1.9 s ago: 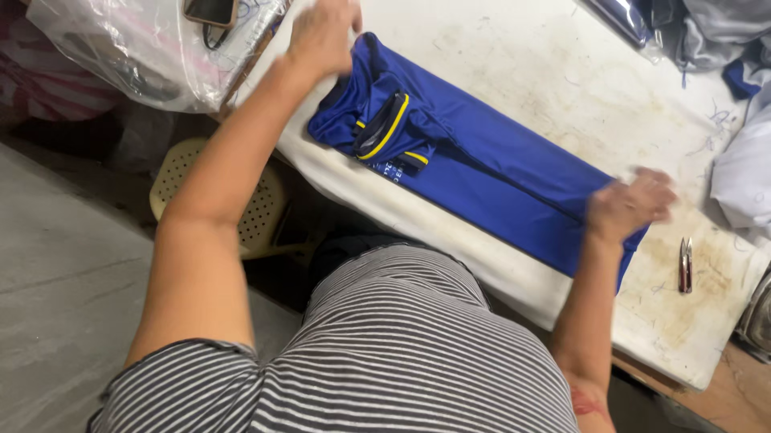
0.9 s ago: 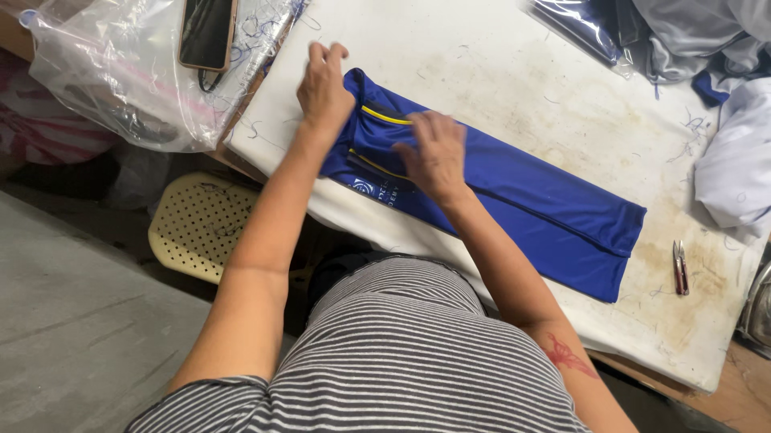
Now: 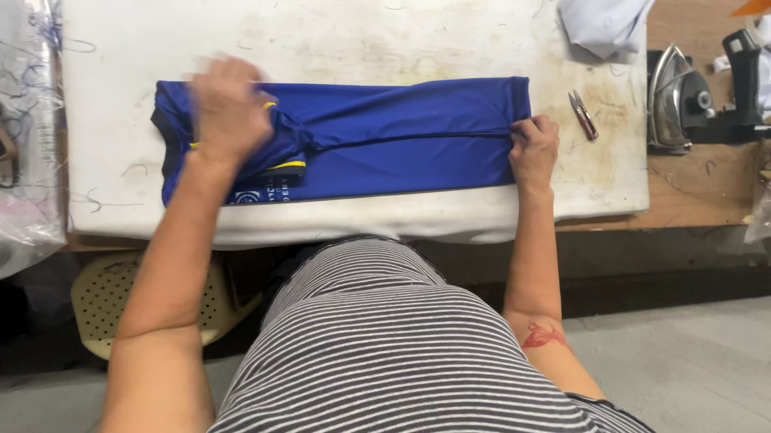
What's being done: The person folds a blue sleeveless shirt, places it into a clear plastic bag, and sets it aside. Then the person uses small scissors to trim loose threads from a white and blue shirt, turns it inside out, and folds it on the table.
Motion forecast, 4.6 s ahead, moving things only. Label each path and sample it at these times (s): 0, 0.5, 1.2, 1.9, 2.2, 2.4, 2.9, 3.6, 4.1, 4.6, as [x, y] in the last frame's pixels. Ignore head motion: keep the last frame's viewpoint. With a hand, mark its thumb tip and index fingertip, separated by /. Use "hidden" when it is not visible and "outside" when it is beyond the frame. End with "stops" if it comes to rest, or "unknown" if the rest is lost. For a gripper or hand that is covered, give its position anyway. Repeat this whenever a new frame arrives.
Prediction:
blue shirt with yellow trim: [349, 141] [346, 139] [307, 144] [303, 142] [309, 131] [313, 129] [237, 142] [315, 93] stops
left hand: [269, 102]/[261, 86] [328, 157]/[344, 144] [370, 141]/[361, 115] [438, 182]/[442, 169] [465, 170]/[458, 163] [440, 167]/[441, 163] [201, 174]/[165, 174] [280, 173]/[295, 160] [290, 142]/[282, 150] [323, 118]/[312, 82]
right hand: [514, 135]/[513, 125] [512, 124]/[534, 129] [393, 111]/[394, 99] [460, 82]/[435, 73] [451, 88]/[427, 86] [445, 83]/[427, 71] [129, 90]/[125, 64] [412, 149]/[393, 142] [390, 113]/[397, 108] [320, 65]/[304, 33]

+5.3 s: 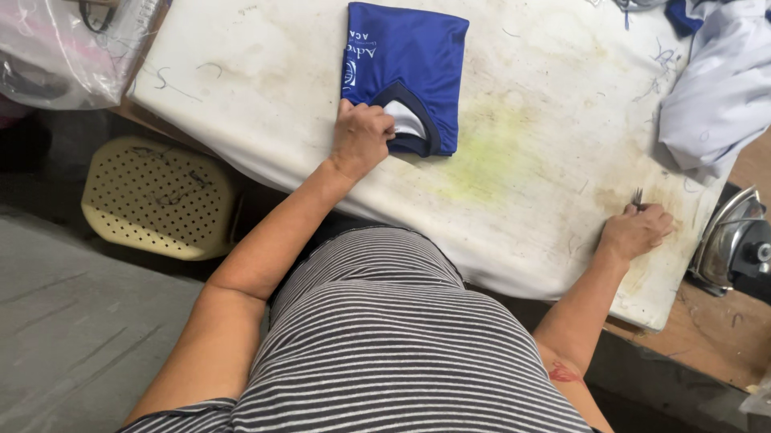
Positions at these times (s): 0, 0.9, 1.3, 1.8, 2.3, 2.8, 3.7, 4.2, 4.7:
small red thread scissors: [636, 207] [403, 139] [479, 154] [426, 152] [421, 149] [523, 176] [564, 190] stops
left hand: [390, 128]/[389, 135] [379, 135]/[378, 134] [378, 180]/[367, 178] [397, 146]/[396, 135] [398, 147]/[395, 138] [404, 142]/[402, 125] [143, 148]/[134, 140] outside outside
right hand: [638, 208]/[645, 208] [391, 146]/[408, 140] [466, 153]/[484, 155] [413, 148]/[427, 155] [411, 148]/[424, 157] [517, 166]/[527, 179] [380, 107]/[376, 63] [382, 118]/[392, 78] [338, 82]/[350, 23]

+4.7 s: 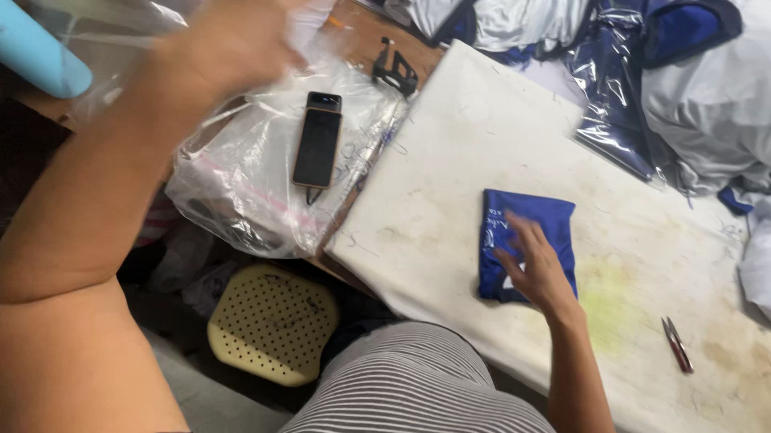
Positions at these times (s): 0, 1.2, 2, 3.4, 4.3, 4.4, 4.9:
blue shirt with yellow trim: [530, 244] [530, 244] [508, 249] [549, 291] [566, 277] [567, 277] [559, 244]
clear plastic packaging bag: [157, 48] [617, 75] [443, 146] [479, 175] [480, 179] [483, 176] [478, 165]
left hand: [285, 72]/[319, 21] [504, 136]/[514, 127] [452, 224]/[459, 213] [499, 248]/[516, 217] [490, 257]/[500, 240] [492, 257]/[500, 240] [496, 266]/[496, 253]
right hand: [495, 253]/[508, 214] [647, 52]/[644, 21] [547, 280]/[557, 280] [577, 241]/[576, 239] [525, 259]/[512, 251] [527, 261]/[518, 252] [536, 183]/[542, 177]

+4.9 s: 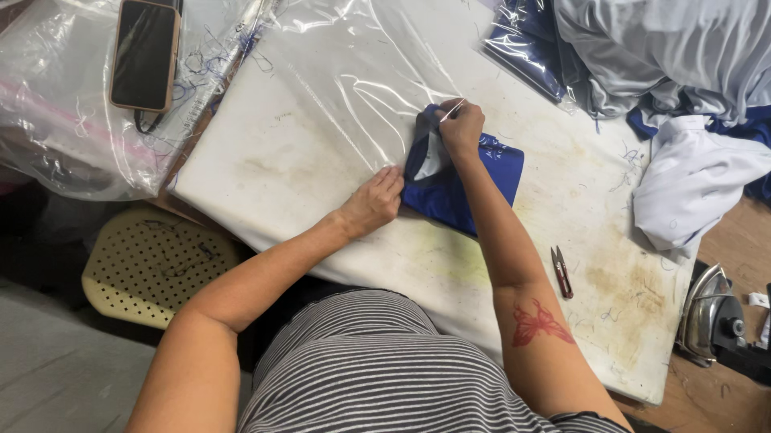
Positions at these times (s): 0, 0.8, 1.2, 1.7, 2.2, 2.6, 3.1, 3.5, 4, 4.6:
blue shirt with yellow trim: [464, 174] [451, 155] [410, 138] [434, 166] [415, 118] [389, 56] [384, 82] [384, 79] [392, 85] [407, 109]
clear plastic packaging bag: [367, 82] [361, 75] [348, 67] [406, 80] [400, 89] [398, 91] [392, 115] [388, 112] [403, 112] [404, 137]
left hand: [392, 201]/[393, 186] [373, 194]/[375, 153] [382, 183]/[347, 146] [392, 166]/[349, 122] [375, 170]/[351, 115] [371, 181]/[346, 120] [393, 77]/[395, 38] [399, 113]/[406, 73] [399, 167]/[417, 134] [303, 152]/[350, 125]
right hand: [435, 104]/[442, 96] [410, 181]/[394, 154] [445, 108]/[441, 81] [461, 148]/[482, 146] [414, 171]/[400, 144] [381, 107]/[370, 74] [422, 88]/[419, 67] [412, 118]/[415, 98] [392, 211]/[389, 207] [568, 399]/[588, 381]

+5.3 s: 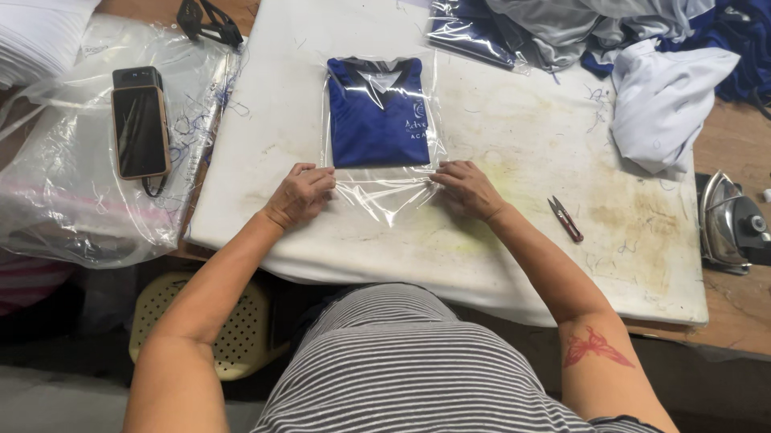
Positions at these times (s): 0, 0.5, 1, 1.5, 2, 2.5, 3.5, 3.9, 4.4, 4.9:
blue shirt with yellow trim: [378, 113] [377, 116] [382, 117] [385, 116] [382, 126] [395, 101] hidden hidden hidden hidden
clear plastic packaging bag: [382, 132] [380, 119] [384, 119] [385, 117] [384, 128] [396, 103] hidden hidden hidden hidden
white and blue shirt: hidden hidden hidden hidden hidden outside outside [347, 16] [466, 78] [481, 142]
left hand: [326, 193]/[331, 186] [322, 134]/[316, 145] [353, 115]/[337, 80] [385, 111]/[382, 77] [352, 126]/[301, 94] [301, 178]/[285, 159] [308, 208]/[310, 204] [347, 136]/[327, 124] unknown
right hand: [445, 192]/[432, 175] [422, 134]/[435, 157] [402, 107]/[410, 73] [383, 100]/[382, 71] [416, 124]/[448, 113] [416, 65]/[420, 64] outside [469, 132]/[461, 120] [557, 117]/[556, 96] [579, 157]/[569, 152]

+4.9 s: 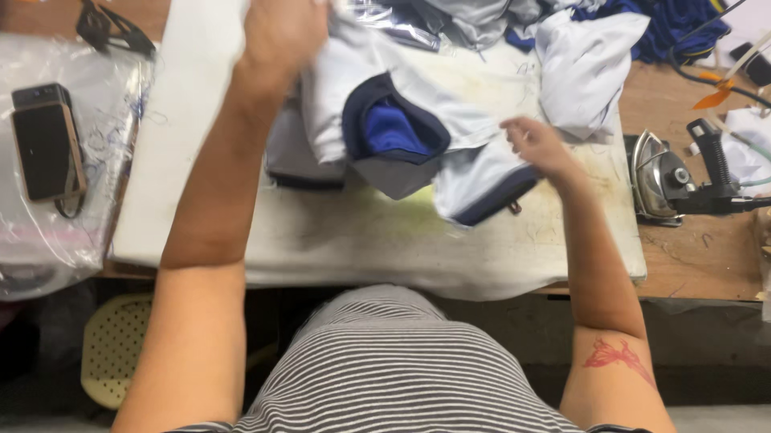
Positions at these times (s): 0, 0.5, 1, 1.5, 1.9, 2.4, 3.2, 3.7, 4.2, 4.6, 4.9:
small red thread scissors: [513, 204] [517, 188] [446, 185] [411, 157] [412, 136] [402, 172] [397, 160] [416, 141] [400, 179] [406, 179] [415, 181]
white and blue shirt: [392, 126] [350, 158] [340, 152] [320, 153] [312, 149] [307, 145] [318, 146] stops
left hand: [333, 15]/outside [323, 163]/[333, 145] [390, 166]/[393, 164] [364, 185]/[363, 183] [352, 189]/[374, 179] [356, 176]/[376, 147] [362, 178]/[372, 166] [362, 182]/[375, 170] [363, 180]/[376, 163] [361, 179]/[372, 150] [361, 175]/[371, 145]
right hand: [507, 133]/[499, 130] [518, 186]/[513, 185] [420, 179]/[422, 176] [394, 170]/[397, 176] [392, 145]/[395, 157] [386, 170]/[400, 172] [380, 166]/[383, 166] [404, 146]/[405, 141] [386, 180]/[391, 176] [395, 179]/[396, 180] [393, 172]/[392, 175]

